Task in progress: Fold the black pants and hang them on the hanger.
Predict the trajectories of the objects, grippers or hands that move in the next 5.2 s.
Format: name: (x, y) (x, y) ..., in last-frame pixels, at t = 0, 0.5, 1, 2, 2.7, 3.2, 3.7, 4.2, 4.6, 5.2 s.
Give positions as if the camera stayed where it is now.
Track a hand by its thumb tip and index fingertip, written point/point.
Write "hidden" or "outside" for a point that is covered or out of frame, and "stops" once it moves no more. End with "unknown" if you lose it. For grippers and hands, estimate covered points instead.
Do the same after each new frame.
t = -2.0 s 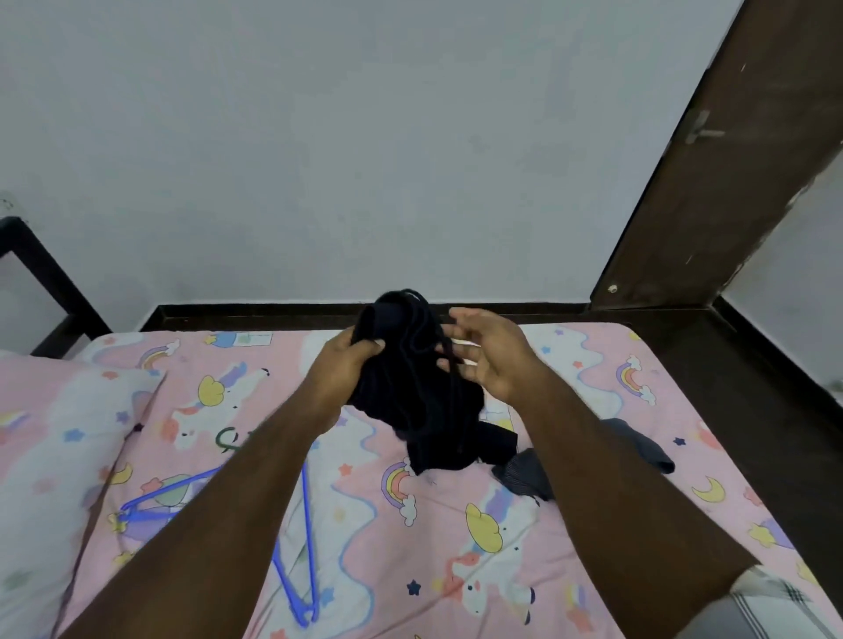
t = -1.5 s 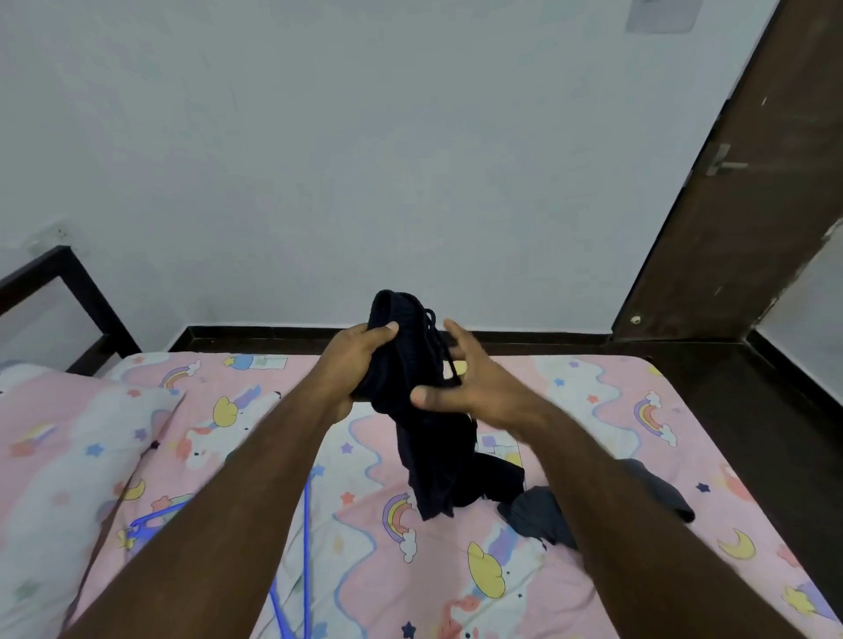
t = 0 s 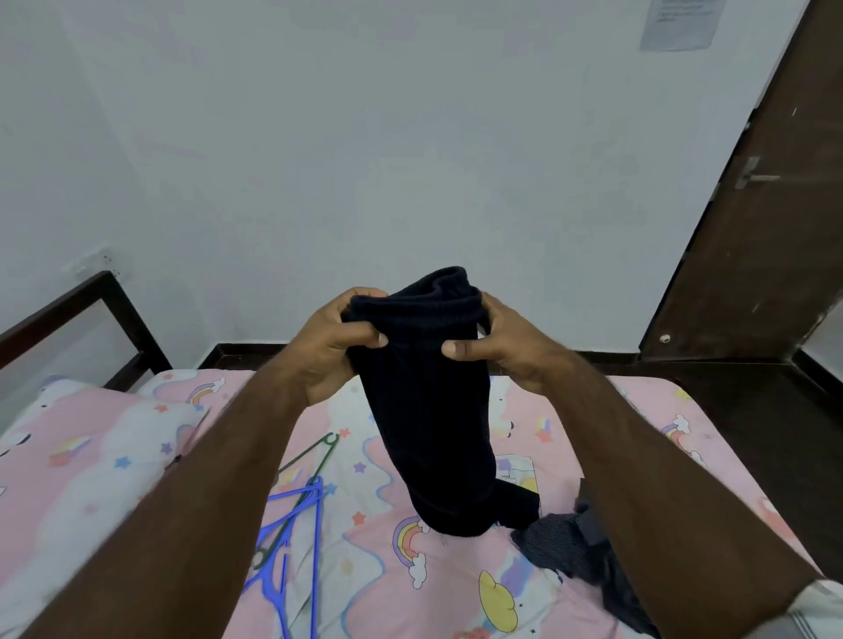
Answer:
black pants: (435, 402) (426, 388) (433, 394) (425, 414) (417, 426) (419, 408) (409, 443) (450, 430) (425, 441) (419, 487)
left hand: (383, 346)/(392, 307) (367, 315)/(379, 316) (381, 346)/(394, 352) (365, 349)/(371, 343) (373, 339)/(378, 342) (358, 346)/(368, 348) (378, 382)/(387, 363) (395, 342)/(402, 379) (405, 309)/(403, 328) (401, 401)/(406, 387)
right hand: (440, 353)/(441, 306) (444, 282)/(440, 284) (470, 287)/(478, 261) (482, 312)/(504, 278) (478, 351)/(515, 309) (495, 329)/(532, 305) (456, 377)/(478, 369) (421, 347)/(425, 341) (412, 389)/(416, 349) (424, 412)/(422, 399)

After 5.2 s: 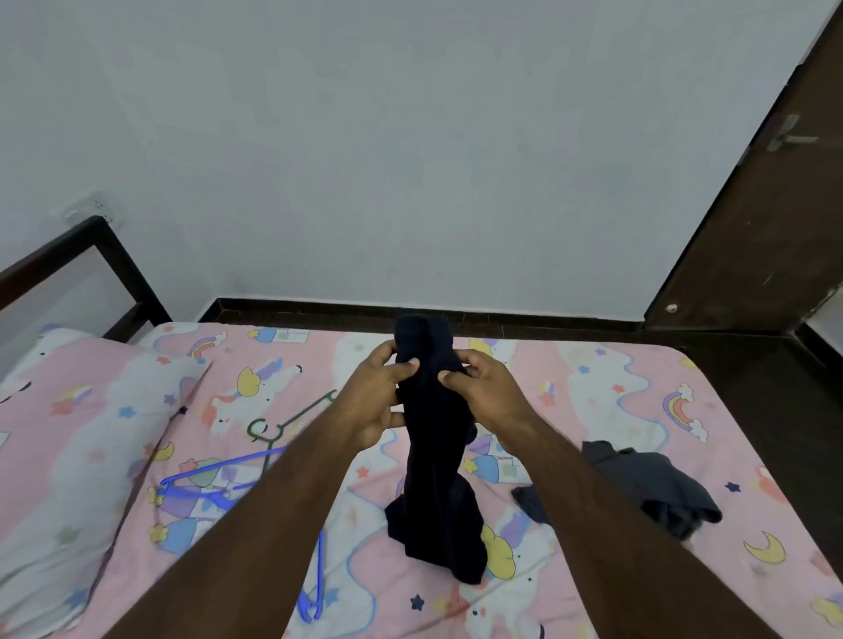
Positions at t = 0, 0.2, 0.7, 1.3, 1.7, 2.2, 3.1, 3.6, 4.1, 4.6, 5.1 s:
black pants: (435, 448) (436, 462) (436, 457) (427, 457) (439, 461) (442, 476) (445, 466) (439, 483) (437, 499) (434, 531) (441, 570)
left hand: (418, 361)/(423, 347) (427, 391)/(434, 363) (421, 379)/(424, 362) (409, 398)/(403, 392) (413, 401)/(404, 393) (441, 550)/(434, 539) (456, 532)/(443, 521) (446, 515)/(452, 529) (428, 578)/(418, 575) outside/(431, 620) outside
right hand: (441, 372)/(438, 360) (428, 374)/(438, 375) (441, 356)/(442, 362) (468, 387)/(458, 393) (481, 401)/(489, 398) (468, 535)/(474, 541) (460, 480)/(452, 478) (451, 533)/(439, 537) (460, 521)/(456, 515) (429, 607)/(425, 613) (447, 635)/(444, 626)

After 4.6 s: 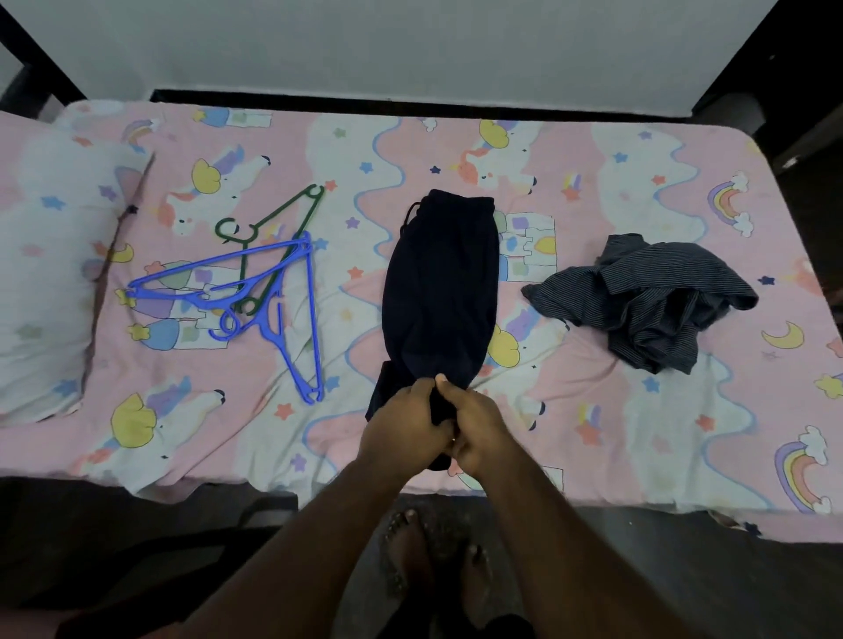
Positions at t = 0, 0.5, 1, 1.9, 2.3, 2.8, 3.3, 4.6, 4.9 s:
black pants: (440, 310) (449, 344) (447, 383) (433, 423) (431, 453) (427, 467) (429, 471) (429, 562) (434, 573)
left hand: (449, 417)/(437, 392) (425, 461)/(413, 459) (423, 538)/(417, 499) (393, 511)/(437, 532) (402, 610)/(407, 600) (467, 598)/(451, 624) (443, 596)/(440, 599) outside outside
right hand: (435, 380)/(430, 387) (456, 402)/(451, 395) (430, 509)/(431, 514) (480, 526)/(462, 502) (475, 606)/(497, 539) outside/(456, 589) outside outside outside

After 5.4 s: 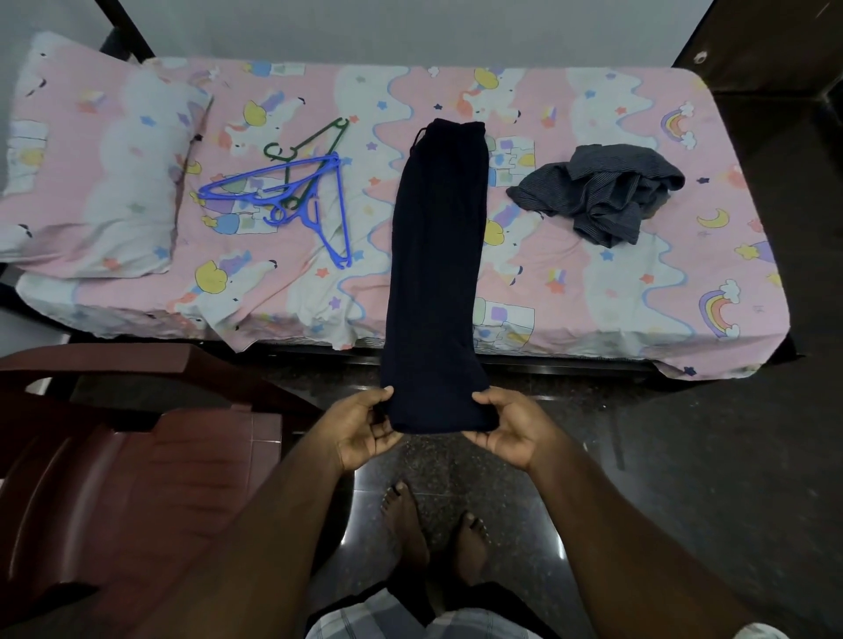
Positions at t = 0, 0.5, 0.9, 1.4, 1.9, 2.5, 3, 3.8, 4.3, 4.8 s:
black pants: (437, 283) (440, 286) (442, 285) (444, 265) (433, 215) (446, 169) (447, 152) (442, 198) (443, 195) (445, 192)
left hand: (396, 394)/(400, 393) (404, 398)/(405, 414) (398, 411)/(390, 404) (389, 398)/(403, 359) (400, 271)/(395, 287) (417, 149)/(414, 163) (424, 90)/(426, 103) (433, 116)/(429, 121) (427, 120)/(425, 123) (428, 164)/(420, 162)
right hand: (469, 403)/(462, 390) (466, 405)/(468, 397) (473, 403)/(489, 378) (487, 405)/(483, 362) (491, 297)/(489, 291) (478, 181)/(486, 178) (491, 107)/(488, 106) (480, 130)/(487, 126) (484, 129)/(484, 135) (476, 162)/(481, 163)

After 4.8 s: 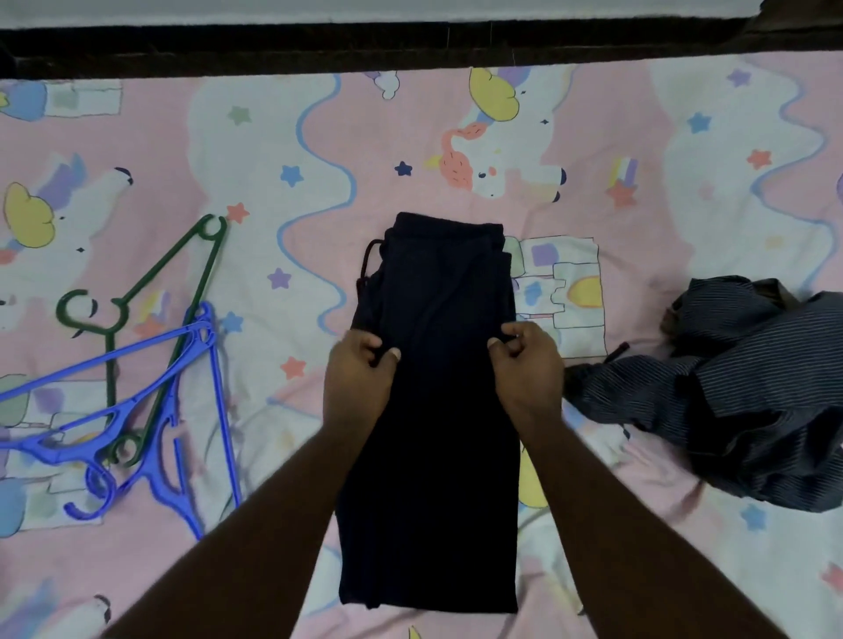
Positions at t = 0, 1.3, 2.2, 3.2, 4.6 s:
black pants: (435, 415) (427, 445) (425, 464) (430, 398) (425, 556)
left hand: (395, 350)/(378, 347) (343, 616)/(351, 609) (313, 474)/(327, 474) (425, 266)/(417, 211) (370, 540)/(375, 481)
right hand: (495, 339)/(502, 330) (511, 610)/(523, 591) (543, 504)/(532, 491) (467, 259)/(480, 216) (492, 557)/(471, 502)

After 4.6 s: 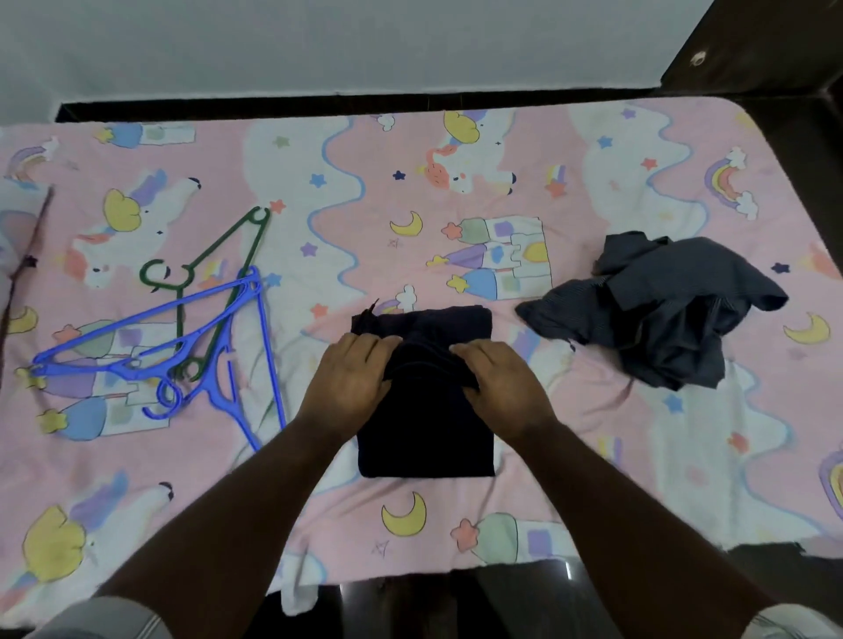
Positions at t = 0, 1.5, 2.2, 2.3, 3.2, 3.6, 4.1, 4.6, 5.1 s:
black pants: (424, 393) (424, 399) (426, 401) (425, 402) (417, 398) (417, 398) (417, 398) (417, 398) (422, 413)
blue plastic hanger: (237, 375) (237, 375) (237, 375) (237, 375) (237, 375) (261, 366) (260, 355) (345, 333) (412, 357)
left hand: (387, 375)/(389, 341) (404, 453)/(405, 426) (368, 434)/(360, 447) (369, 434)/(370, 453) (286, 463)/(269, 475) (297, 455)/(271, 463) (287, 450)/(276, 449) (347, 476)/(347, 474) (393, 452)/(378, 456)
right hand: (470, 389)/(454, 352) (443, 452)/(434, 431) (474, 433)/(505, 426) (476, 434)/(499, 433) (417, 416)/(421, 405) (398, 423)/(403, 412) (301, 427)/(307, 394) (393, 423)/(385, 420) (488, 450)/(476, 441)

